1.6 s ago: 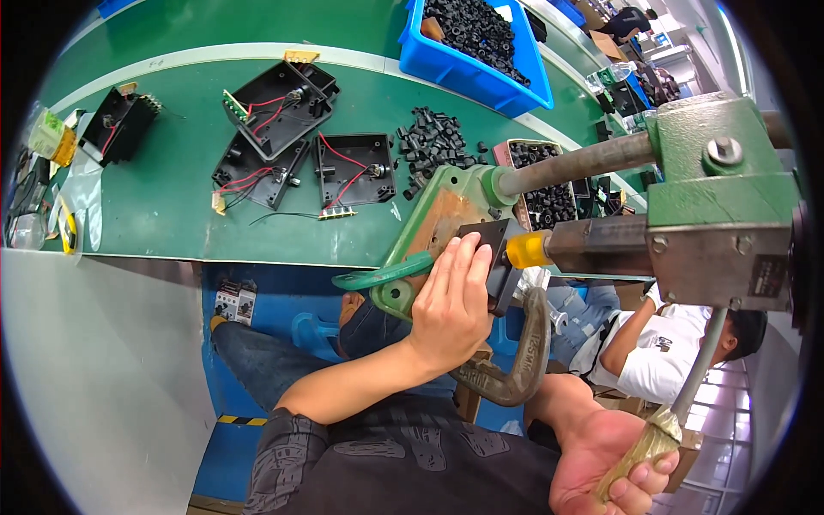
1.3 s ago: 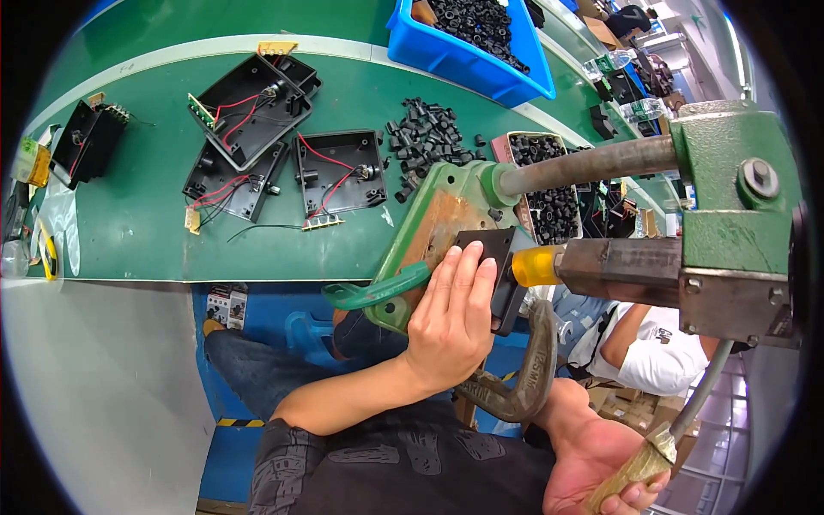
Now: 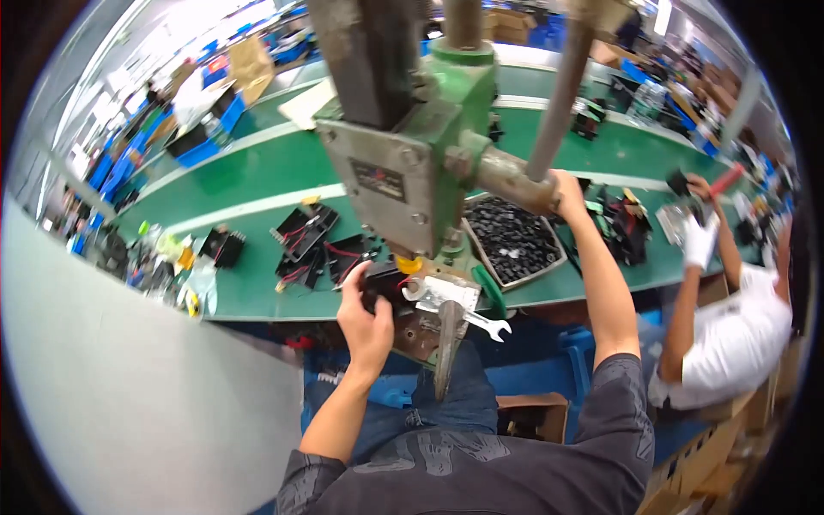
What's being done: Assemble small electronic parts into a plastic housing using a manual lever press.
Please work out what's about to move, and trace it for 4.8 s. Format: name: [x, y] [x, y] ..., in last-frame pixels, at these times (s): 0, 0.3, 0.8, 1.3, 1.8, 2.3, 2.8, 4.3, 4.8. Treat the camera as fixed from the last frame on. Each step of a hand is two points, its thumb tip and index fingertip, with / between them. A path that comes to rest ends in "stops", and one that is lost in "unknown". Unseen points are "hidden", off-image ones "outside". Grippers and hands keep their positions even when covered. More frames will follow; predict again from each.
black plastic housing with red wires: [385, 282] [383, 283] [341, 269] [344, 327] hidden hidden hidden [204, 223] [204, 223]
black plastic housing with red wires: hidden hidden hidden hidden [478, 124] [493, 123] [495, 131] [443, 402] [401, 412]
left hand: [373, 305]/[357, 266] [369, 295]/[360, 260] [337, 286]/[314, 255] [328, 323]/[307, 289] [257, 201]/[262, 190] [232, 356]/[228, 347] [227, 394]/[225, 389] [443, 405]/[422, 342] [351, 372]/[377, 343]
right hand: [541, 187]/[543, 187] [516, 154]/[511, 154] [509, 163]/[504, 161] [505, 168]/[505, 153] [510, 168]/[512, 159] [493, 143]/[492, 130] [508, 144]/[502, 137] [437, 430]/[438, 397] [426, 405]/[421, 382]

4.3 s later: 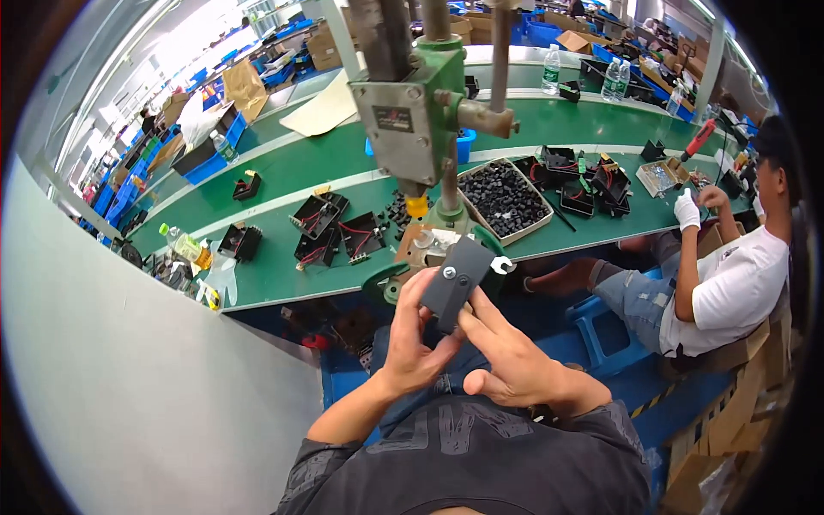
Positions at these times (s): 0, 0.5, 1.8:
black plastic housing with red wires: [456, 282] [422, 325] [407, 316]
left hand: [459, 330]/[433, 271] [373, 315]/[393, 292] [376, 301]/[394, 294]
right hand: [457, 342]/[453, 312] [444, 337]/[436, 311] [503, 234]/[499, 224]

